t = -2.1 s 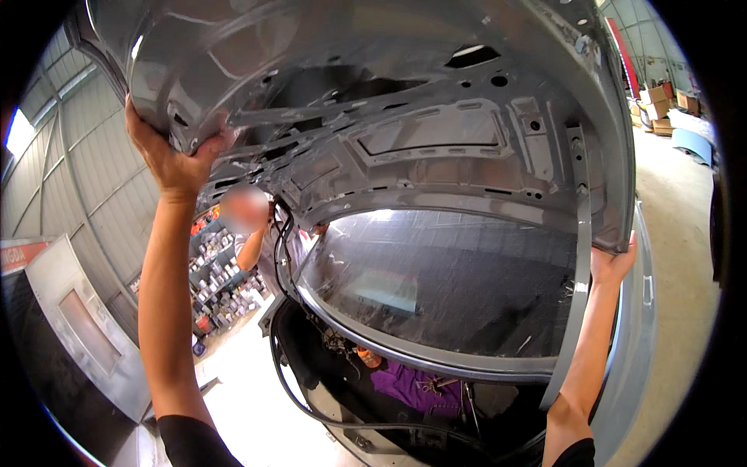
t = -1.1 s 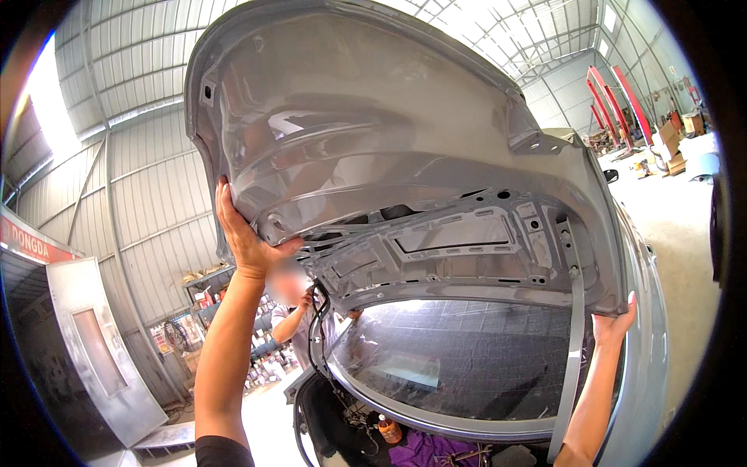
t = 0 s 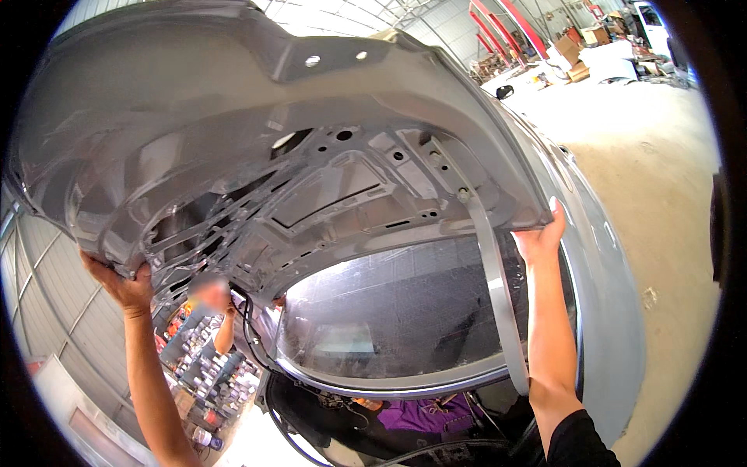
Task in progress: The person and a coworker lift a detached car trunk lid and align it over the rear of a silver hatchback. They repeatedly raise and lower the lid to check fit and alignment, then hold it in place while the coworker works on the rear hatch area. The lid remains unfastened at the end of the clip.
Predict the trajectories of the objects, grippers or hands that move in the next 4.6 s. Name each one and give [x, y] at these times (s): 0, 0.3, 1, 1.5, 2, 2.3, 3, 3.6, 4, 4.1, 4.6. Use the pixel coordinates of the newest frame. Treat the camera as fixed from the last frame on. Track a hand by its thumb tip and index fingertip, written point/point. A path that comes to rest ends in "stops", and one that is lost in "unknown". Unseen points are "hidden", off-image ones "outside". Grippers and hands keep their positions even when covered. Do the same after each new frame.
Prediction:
gray car trunk lid: [268, 158] [272, 151] [302, 158] [305, 154] [308, 156] [309, 152] [307, 157] [304, 158] [276, 154] stops
left hand: [147, 262]/[82, 247] [145, 263]/[80, 245] [125, 253]/[82, 250] [124, 252]/[83, 251] [123, 254]/[83, 251] [124, 253]/[82, 250] [122, 254]/[81, 247] [127, 256]/[81, 249] [142, 260]/[83, 249] stops

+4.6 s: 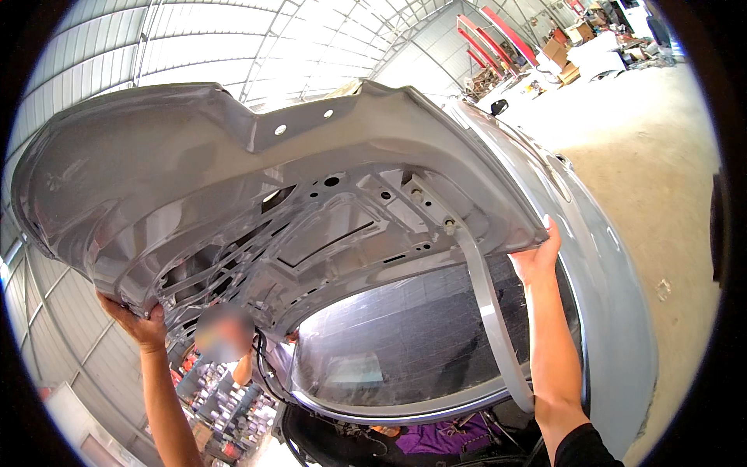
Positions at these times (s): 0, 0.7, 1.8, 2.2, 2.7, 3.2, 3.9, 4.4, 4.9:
gray car trunk lid: [268, 205] [283, 203] [234, 215] [232, 217] [228, 220] [227, 220] [267, 214] [312, 203] [306, 204]
left hand: [156, 302]/[98, 288] [146, 301]/[96, 289] [174, 307]/[100, 288] [174, 301]/[102, 285] [172, 301]/[100, 285] [174, 302]/[100, 287] [156, 295]/[99, 290] unknown

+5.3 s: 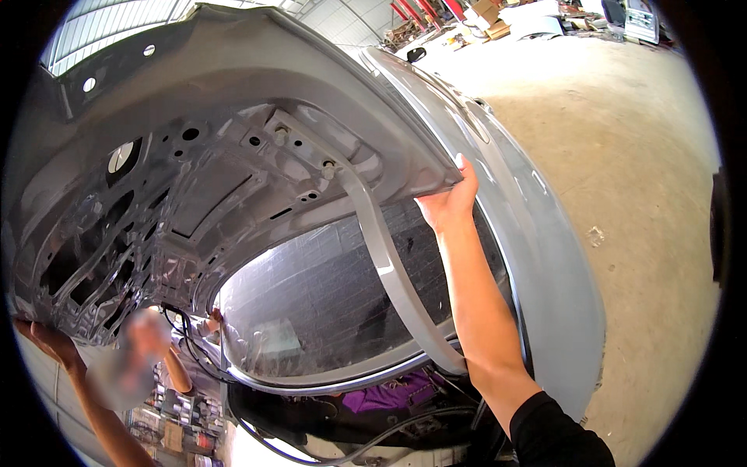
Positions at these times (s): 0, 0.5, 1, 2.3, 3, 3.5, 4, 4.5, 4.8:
gray car trunk lid: [169, 163] [162, 169] [156, 166] [167, 165] [176, 165] [180, 168] [172, 167] [122, 169] [120, 172]

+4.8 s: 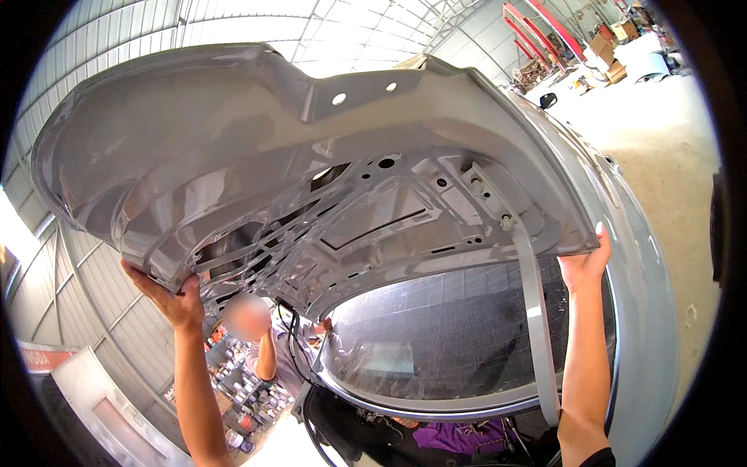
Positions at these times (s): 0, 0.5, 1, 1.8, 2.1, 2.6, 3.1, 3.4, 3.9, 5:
gray car trunk lid: [309, 177] [318, 178] [337, 176] [271, 194] [264, 194] [266, 196] [270, 196] [264, 204] [276, 205] [283, 199]
left hand: [195, 272]/[123, 262] [190, 275]/[123, 264] [184, 272]/[125, 266] [208, 286]/[147, 279] [211, 278]/[129, 260] [225, 260]/[129, 240] [221, 262]/[150, 226] [190, 285]/[130, 263] [187, 290]/[164, 284] [217, 289]/[175, 288]
right hand: [601, 223]/[575, 210] [600, 223]/[574, 211] [598, 224]/[572, 209] [598, 219]/[575, 210] [603, 216]/[580, 207] [600, 217]/[578, 207] [602, 213]/[582, 207] [599, 214]/[582, 206] [603, 204]/[589, 199] [611, 207]/[597, 202]

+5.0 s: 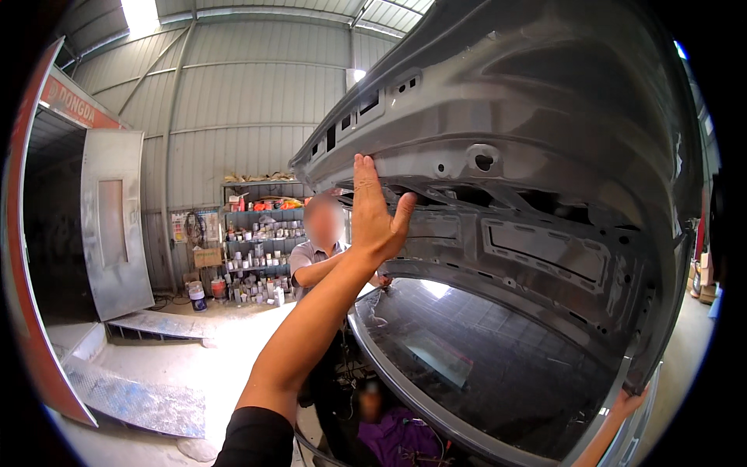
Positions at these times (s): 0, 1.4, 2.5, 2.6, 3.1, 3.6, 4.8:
gray car trunk lid: [508, 175] [541, 169] [567, 197] [564, 198] [562, 199] [576, 211] [585, 218]
left hand: [412, 197]/[364, 156] [469, 152]/[404, 67] [393, 169]/[354, 116] [390, 169]/[351, 121] [405, 170]/[348, 115] [394, 164]/[346, 113] [387, 161]/[342, 112]

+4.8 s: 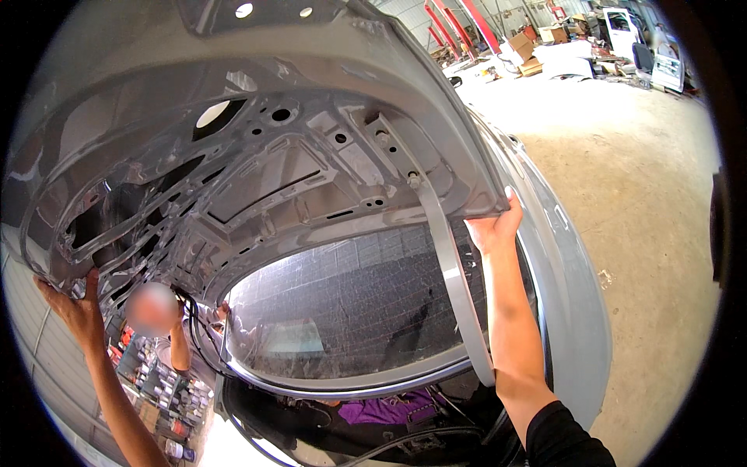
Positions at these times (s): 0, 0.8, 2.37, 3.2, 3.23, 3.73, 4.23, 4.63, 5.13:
gray car trunk lid: [216, 146] [212, 150] [181, 182] [192, 171] [193, 171] [180, 183] [174, 172] [178, 181] [177, 182]
left hand: [83, 268]/[37, 272] [82, 271]/[35, 273] [100, 265]/[36, 271] stops

